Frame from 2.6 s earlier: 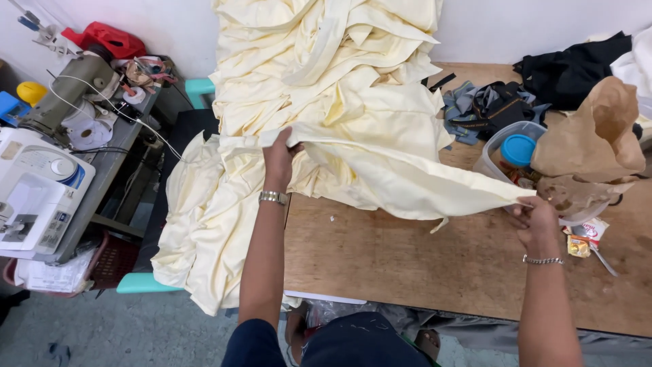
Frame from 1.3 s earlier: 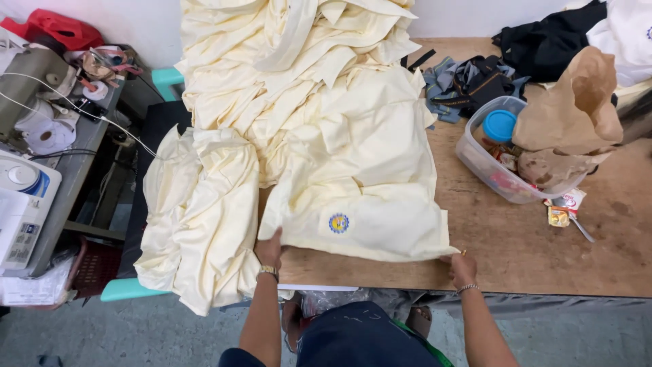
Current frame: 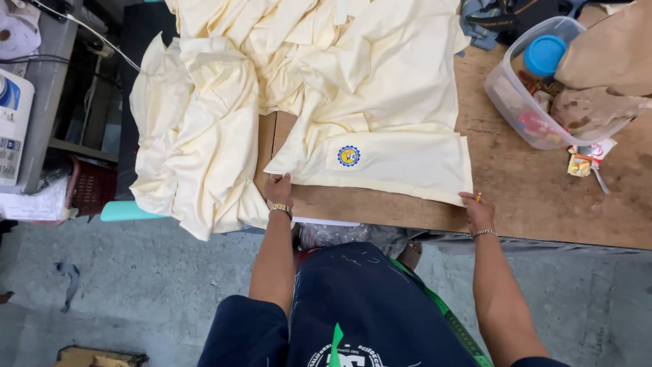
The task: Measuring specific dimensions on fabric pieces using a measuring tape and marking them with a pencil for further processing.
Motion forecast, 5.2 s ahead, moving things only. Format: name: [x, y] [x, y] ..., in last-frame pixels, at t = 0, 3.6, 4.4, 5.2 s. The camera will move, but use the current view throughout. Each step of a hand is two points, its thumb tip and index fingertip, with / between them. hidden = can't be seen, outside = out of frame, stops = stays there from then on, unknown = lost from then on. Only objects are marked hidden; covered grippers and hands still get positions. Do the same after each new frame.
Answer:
green measuring tape: [446, 314] [413, 236] [429, 215] [401, 151]
short yellow pencil: [479, 197] [401, 227] [393, 225] [478, 204]
left hand: [287, 173]/[284, 177] [362, 221]/[355, 222] [354, 210]/[352, 214] [328, 167]/[329, 185]
right hand: [462, 199]/[462, 192] [386, 224]/[398, 235] [378, 228]/[379, 228] [459, 199]/[459, 207]

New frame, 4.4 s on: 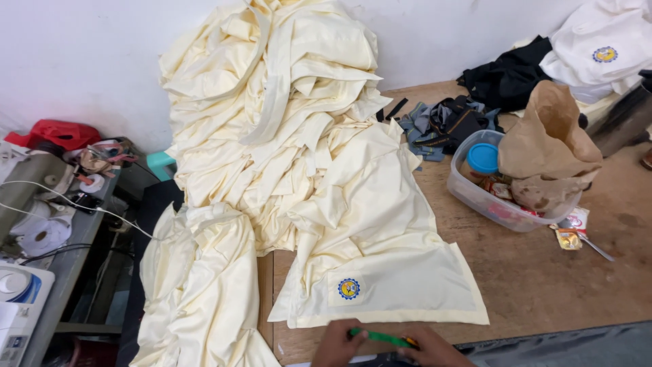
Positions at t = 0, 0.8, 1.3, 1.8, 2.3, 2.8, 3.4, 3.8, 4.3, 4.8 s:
green measuring tape: [385, 338] [424, 297] [392, 321] [365, 318] [370, 319] [349, 321] outside outside outside outside
short yellow pencil: [411, 341] [484, 298] [430, 317] [405, 311] [409, 307] [342, 288] [287, 321] [288, 319] [284, 328] [289, 323]
left hand: [365, 333]/[364, 338] [326, 293]/[331, 311] [313, 330]/[315, 332] [302, 331]/[294, 319] [322, 338]/[300, 320] [324, 344]/[301, 323] [321, 338]/[306, 323] [320, 336]/[307, 321] stops
right hand: [395, 349]/[398, 348] [463, 296]/[467, 306] [419, 318]/[421, 321] [392, 313]/[394, 311] [397, 317]/[402, 315] [341, 287]/[341, 296] [285, 316]/[286, 319] [288, 319]/[287, 321] [283, 327]/[281, 328] [286, 326]/[289, 325]

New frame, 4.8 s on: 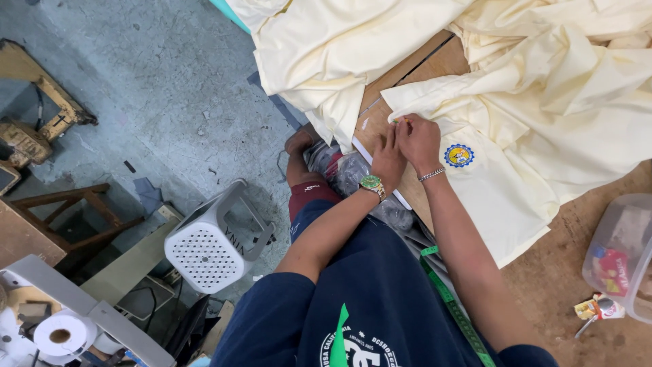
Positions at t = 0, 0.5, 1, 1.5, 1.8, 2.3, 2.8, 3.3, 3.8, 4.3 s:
green measuring tape: [442, 287] [442, 285] [424, 161] [448, 199] [448, 201] [448, 201] [442, 199] [442, 194] [451, 211] [452, 209]
short yellow pencil: [404, 121] [408, 133] [412, 144] [415, 155] [412, 151] [431, 154] [421, 162] [416, 164] hidden hidden
left hand: [404, 152]/[406, 132] [400, 155]/[406, 137] [391, 159]/[407, 133] [392, 161]/[408, 141] [393, 156]/[407, 142] [407, 140]/[405, 140] [407, 139]/[403, 140] [405, 140]/[404, 141] [410, 143]/[407, 135] [415, 141]/[412, 140]
right hand: [400, 120]/[401, 121] [399, 114]/[404, 121] [450, 149]/[433, 157] [409, 152]/[414, 145] [408, 151]/[412, 151] [426, 147]/[424, 145] [421, 158]/[419, 152] [416, 161]/[416, 150] [419, 150]/[417, 155] [426, 149]/[423, 158]

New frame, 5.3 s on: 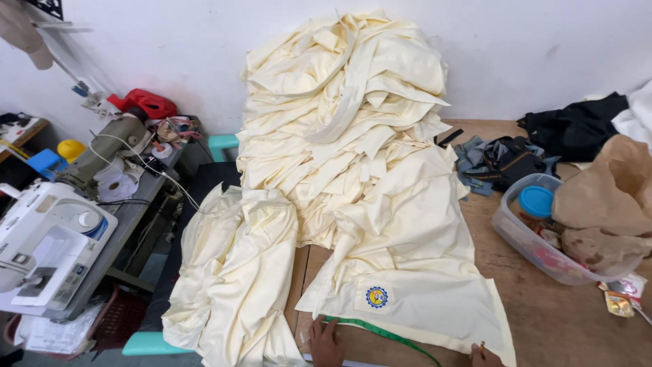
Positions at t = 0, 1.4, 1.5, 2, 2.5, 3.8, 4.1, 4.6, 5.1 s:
green measuring tape: [392, 335] [379, 323] [407, 333] [405, 332] [410, 335] [399, 338] stops
short yellow pencil: [482, 346] hidden hidden hidden [360, 319] [353, 322] stops
left hand: [337, 334]/[338, 320] [367, 350]/[362, 322] [368, 349]/[362, 321] [338, 326]/[346, 319] [340, 322]/[344, 317] stops
right hand: [471, 340]/[468, 358] [380, 333]/[387, 334] [367, 332]/[366, 323] [360, 334]/[359, 325] [357, 323]/[360, 317] [350, 323]/[348, 317] stops

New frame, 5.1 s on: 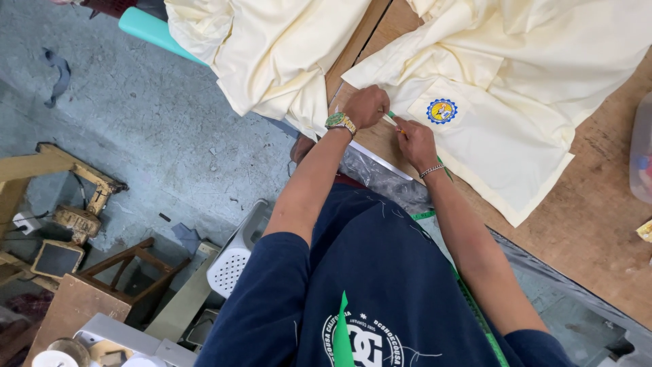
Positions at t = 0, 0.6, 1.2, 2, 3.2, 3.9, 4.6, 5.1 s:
green measuring tape: [440, 163] [440, 163] [442, 163] [428, 139] [456, 174] [462, 175] [450, 164] [452, 164]
short yellow pencil: [399, 131] [400, 132] [398, 134] [440, 144] [421, 142] [425, 146] [431, 150] [429, 150]
left hand: [383, 114]/[384, 113] [379, 115]/[387, 109] [382, 129]/[396, 118] [385, 147]/[406, 129] [401, 152]/[411, 132] [412, 134]/[410, 132] stops
right hand: [397, 129]/[393, 119] [399, 129]/[392, 119] [397, 133]/[393, 125] [428, 147]/[437, 142] [420, 143]/[421, 141] [452, 133]/[437, 136] [426, 146]/[426, 138] [425, 146]/[423, 139]

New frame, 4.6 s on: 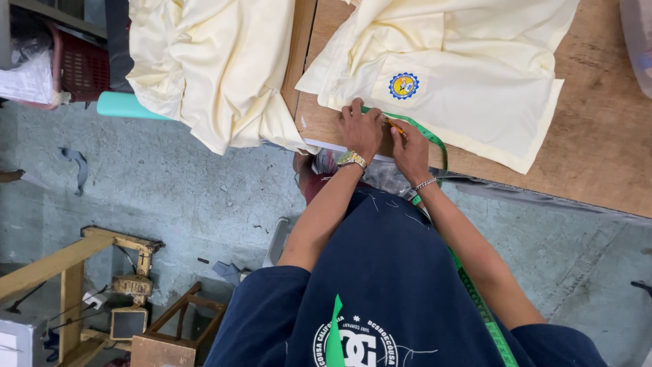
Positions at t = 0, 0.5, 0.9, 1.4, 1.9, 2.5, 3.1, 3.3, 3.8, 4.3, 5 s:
green measuring tape: [428, 134] [429, 134] [438, 140] [440, 140] [405, 118] [424, 130] [430, 129] [430, 129] [423, 128] [418, 126] [418, 125]
short yellow pencil: [398, 128] [398, 128] [401, 119] [399, 117] [421, 121] [459, 124] [470, 117] [470, 118] [439, 117] [432, 119] [432, 117]
left hand: [381, 117]/[378, 116] [380, 118]/[378, 117] [381, 114]/[380, 116] [381, 115]/[379, 117] [380, 116]/[378, 117] [381, 137]/[379, 118] [385, 148]/[380, 126] [382, 153]/[377, 134] [382, 156]/[383, 136] [393, 133]/[397, 132] [412, 133]/[413, 127]
right hand: [392, 127]/[390, 119] [392, 127]/[388, 120] [395, 117]/[398, 115] [394, 118]/[397, 115] [416, 114]/[415, 123] [438, 141]/[447, 134] [452, 133]/[456, 136] [451, 134]/[455, 137] [425, 137]/[428, 128] [420, 136]/[423, 129] [420, 130]/[423, 130]

